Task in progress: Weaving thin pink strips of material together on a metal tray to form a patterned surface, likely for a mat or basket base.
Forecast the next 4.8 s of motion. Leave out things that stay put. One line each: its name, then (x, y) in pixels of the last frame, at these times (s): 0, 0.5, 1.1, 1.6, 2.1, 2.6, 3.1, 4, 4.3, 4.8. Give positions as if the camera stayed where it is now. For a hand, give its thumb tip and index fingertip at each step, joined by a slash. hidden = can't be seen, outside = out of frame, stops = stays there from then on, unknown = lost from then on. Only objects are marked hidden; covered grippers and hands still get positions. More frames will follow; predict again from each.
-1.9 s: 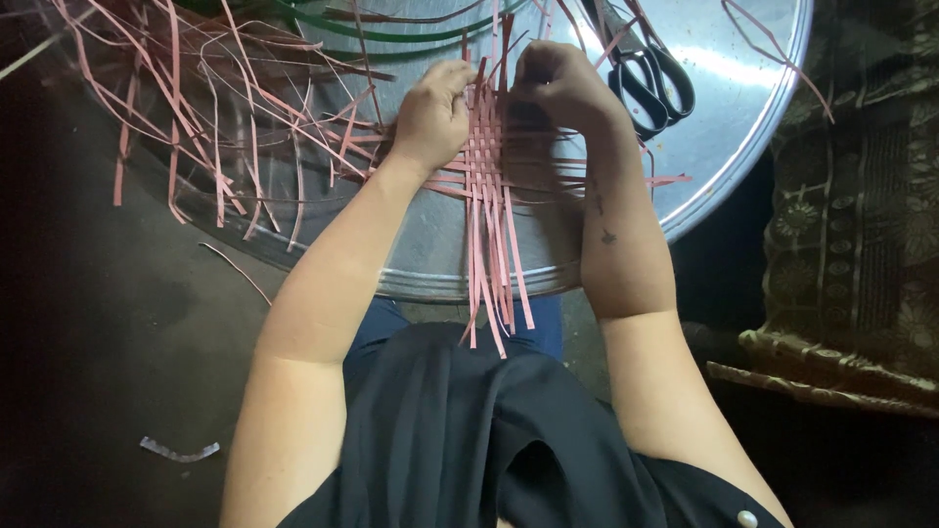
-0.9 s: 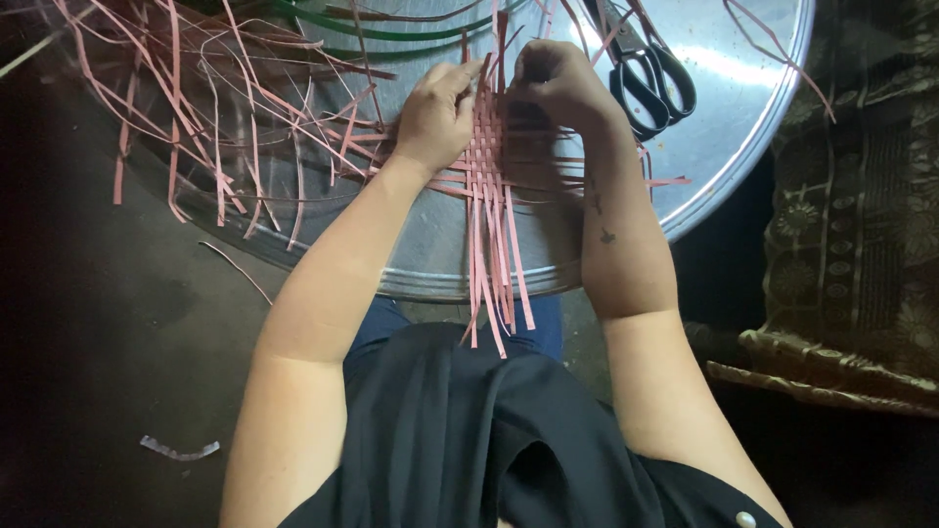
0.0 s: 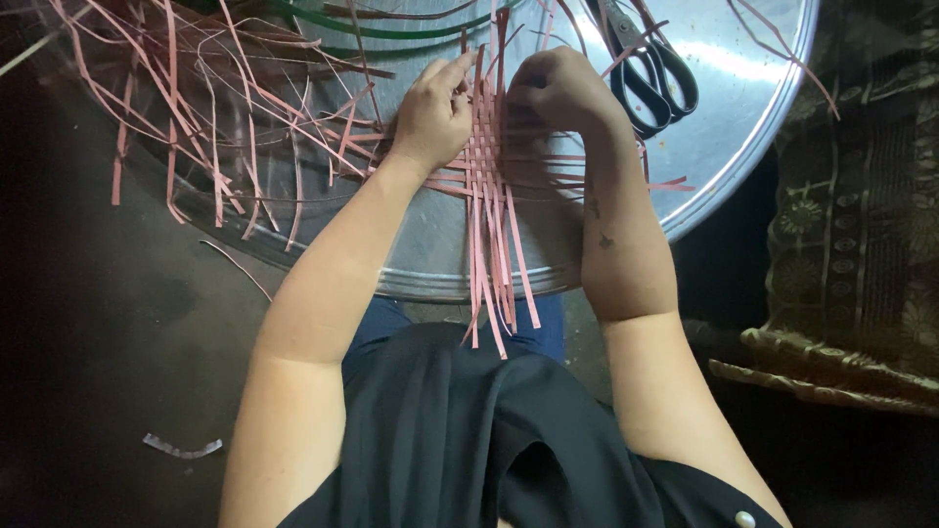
thin pink strip: (525, 95) (524, 100) (525, 93) (517, 98) (509, 98) (502, 99) (505, 101) (513, 97) (535, 107) (512, 101)
left hand: (456, 96)/(472, 51) (456, 95)/(471, 38) (454, 93)/(459, 42) (450, 83)/(456, 56) (469, 72)/(469, 69) (458, 57)/(443, 77) (449, 63)/(451, 78) (488, 154)/(451, 97) (495, 156)/(449, 100) (493, 156)/(464, 118)
right hand: (517, 97)/(514, 98) (525, 94)/(527, 93) (508, 81)/(503, 78) (491, 103)/(468, 96) (496, 104)/(476, 101) (483, 102)/(475, 96) (473, 104)/(476, 100) (507, 92)/(502, 81) (549, 112)/(549, 111) (514, 107)/(498, 104)

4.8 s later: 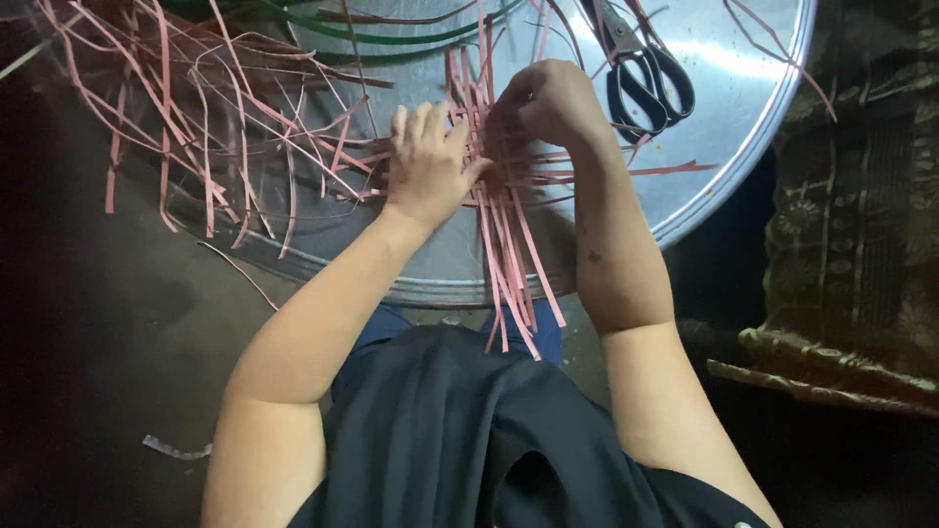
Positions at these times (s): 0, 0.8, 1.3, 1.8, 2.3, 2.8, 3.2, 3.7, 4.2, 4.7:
thin pink strip: (511, 109) (503, 102) (510, 100) (512, 95) (511, 95) (526, 96) stops
left hand: (492, 163)/(463, 126) (501, 167)/(486, 130) (503, 165)/(489, 133) (500, 156)/(491, 134) (505, 150)/(476, 85) (499, 149)/(476, 83) (495, 147)/(474, 85) (492, 146)/(471, 103) (492, 146)/(472, 109) (482, 127)/(465, 109)
right hand: (513, 115)/(497, 111) (511, 112)/(516, 108) (522, 105)/(522, 104) (524, 96)/(517, 96) (538, 102)/(518, 97) (513, 100)/(513, 92) (509, 103)/(499, 94) (504, 111)/(506, 104) (509, 113)/(503, 108) (527, 100)/(521, 93)

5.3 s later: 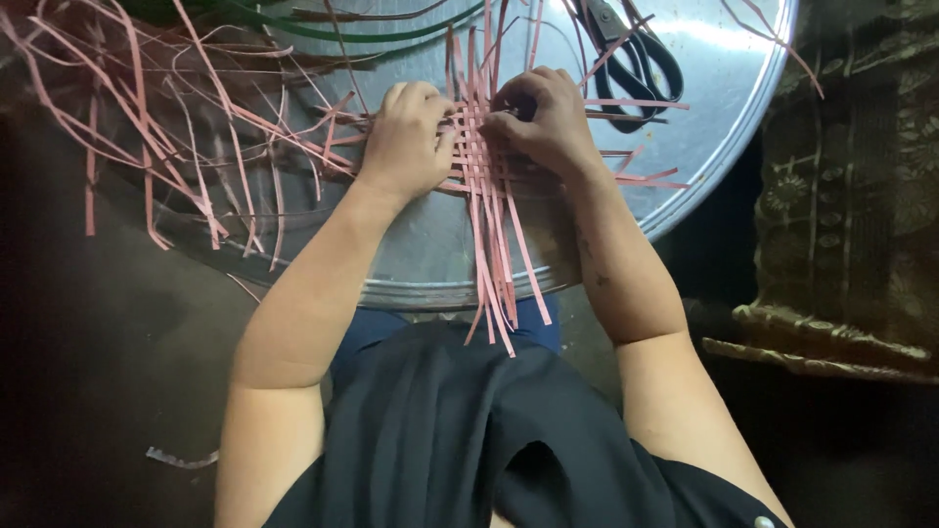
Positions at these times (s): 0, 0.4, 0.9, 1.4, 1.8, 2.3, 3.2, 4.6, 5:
left hand: (453, 130)/(452, 110) (457, 148)/(443, 134) (465, 149)/(451, 135) (466, 157)/(459, 127) (452, 168)/(451, 150) (457, 169)/(451, 151) (455, 130)/(452, 103) (453, 135)/(446, 119) (460, 131)/(445, 120)
right hand: (483, 117)/(498, 105) (481, 164)/(495, 111) (477, 167)/(490, 114) (477, 165)/(488, 109) (478, 165)/(490, 110) (478, 165)/(490, 108) (495, 111)/(495, 106) (475, 127)/(485, 107) (496, 118)/(496, 108)

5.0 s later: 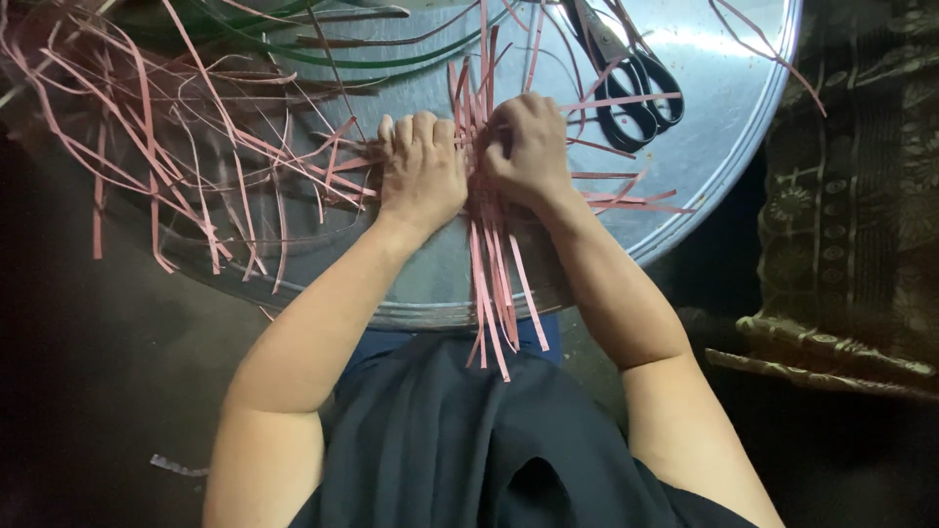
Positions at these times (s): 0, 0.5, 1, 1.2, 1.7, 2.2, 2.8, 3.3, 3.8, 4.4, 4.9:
left hand: (461, 151)/(446, 140) (464, 147)/(453, 135) (475, 146)/(457, 111) (476, 146)/(456, 124) (473, 146)/(457, 126) (480, 146)/(483, 127) (479, 151)/(494, 147) (479, 152)/(492, 147) (450, 216)/(484, 190) (455, 208)/(463, 205) (463, 209)/(463, 196)
right hand: (497, 139)/(497, 130) (499, 137)/(499, 123) (492, 139)/(504, 125) (490, 140)/(502, 126) (491, 140)/(503, 127) (511, 129)/(510, 120) (504, 233)/(500, 219) (511, 221)/(502, 210) (505, 210)/(499, 202) (506, 202)/(495, 200) (508, 187)/(506, 168)

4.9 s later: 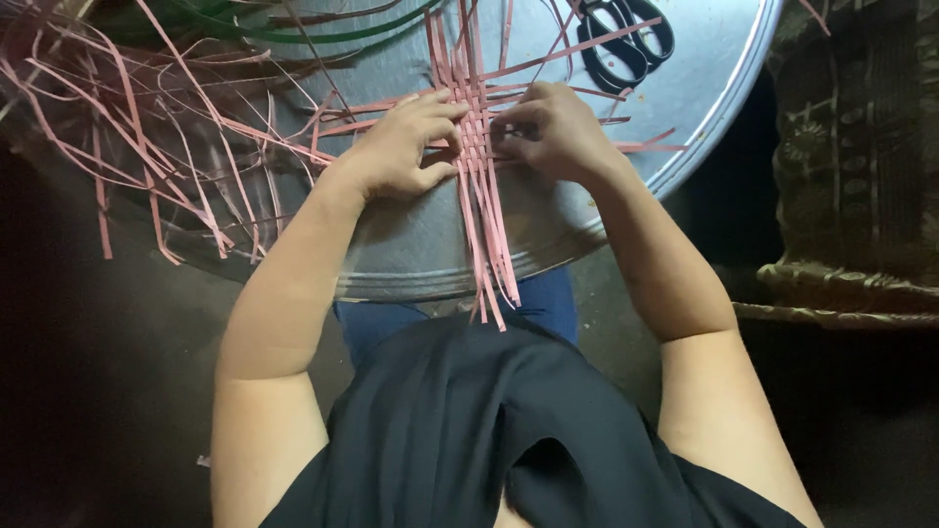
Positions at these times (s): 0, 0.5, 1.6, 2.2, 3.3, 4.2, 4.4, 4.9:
left hand: (456, 171)/(454, 158) (457, 171)/(454, 156) (452, 173)/(462, 155) (452, 166)/(465, 155) (448, 167)/(466, 151) (480, 119)/(490, 85) (480, 119)/(485, 83) (474, 115)/(473, 94)
right hand: (498, 144)/(494, 125) (489, 140)/(485, 133) (495, 168)/(484, 162) (490, 159)/(483, 160) (510, 148)/(499, 123) (504, 138)/(505, 84) (488, 147)/(492, 96) (502, 104)/(493, 72)

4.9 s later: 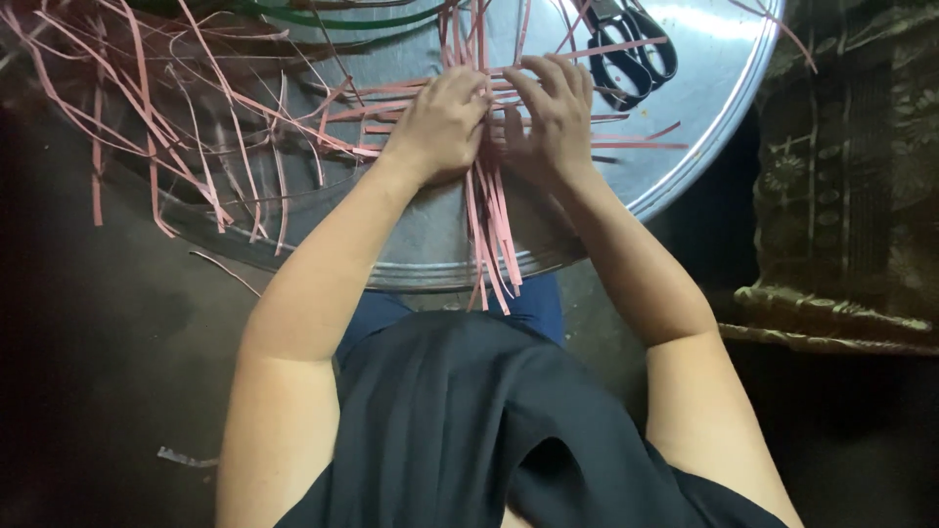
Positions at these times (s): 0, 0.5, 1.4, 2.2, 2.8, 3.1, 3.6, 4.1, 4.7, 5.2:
woven pink strip mat: (484, 117) (469, 107) (470, 106) (477, 110) (473, 124) (465, 132) (494, 123) (486, 118) (473, 119) (477, 121)
thin pink strip: hidden hidden hidden hidden hidden hidden (276, 120) outside outside (538, 49)
left hand: (485, 115)/(485, 95) (470, 114)/(447, 79) (471, 113)/(446, 82) (474, 102)/(465, 72) (473, 113)/(476, 60) (479, 121)/(485, 77) (495, 113)/(489, 62) (486, 105)/(484, 71) (468, 95)/(478, 71) (471, 96)/(476, 70)
right hand: (514, 107)/(508, 74) (488, 84)/(493, 68) (487, 85)/(493, 73) (493, 77)/(486, 73) (491, 93)/(483, 84) (433, 92)/(423, 72) (296, 121)/(295, 120) outside outside (530, 34)/(535, 31)

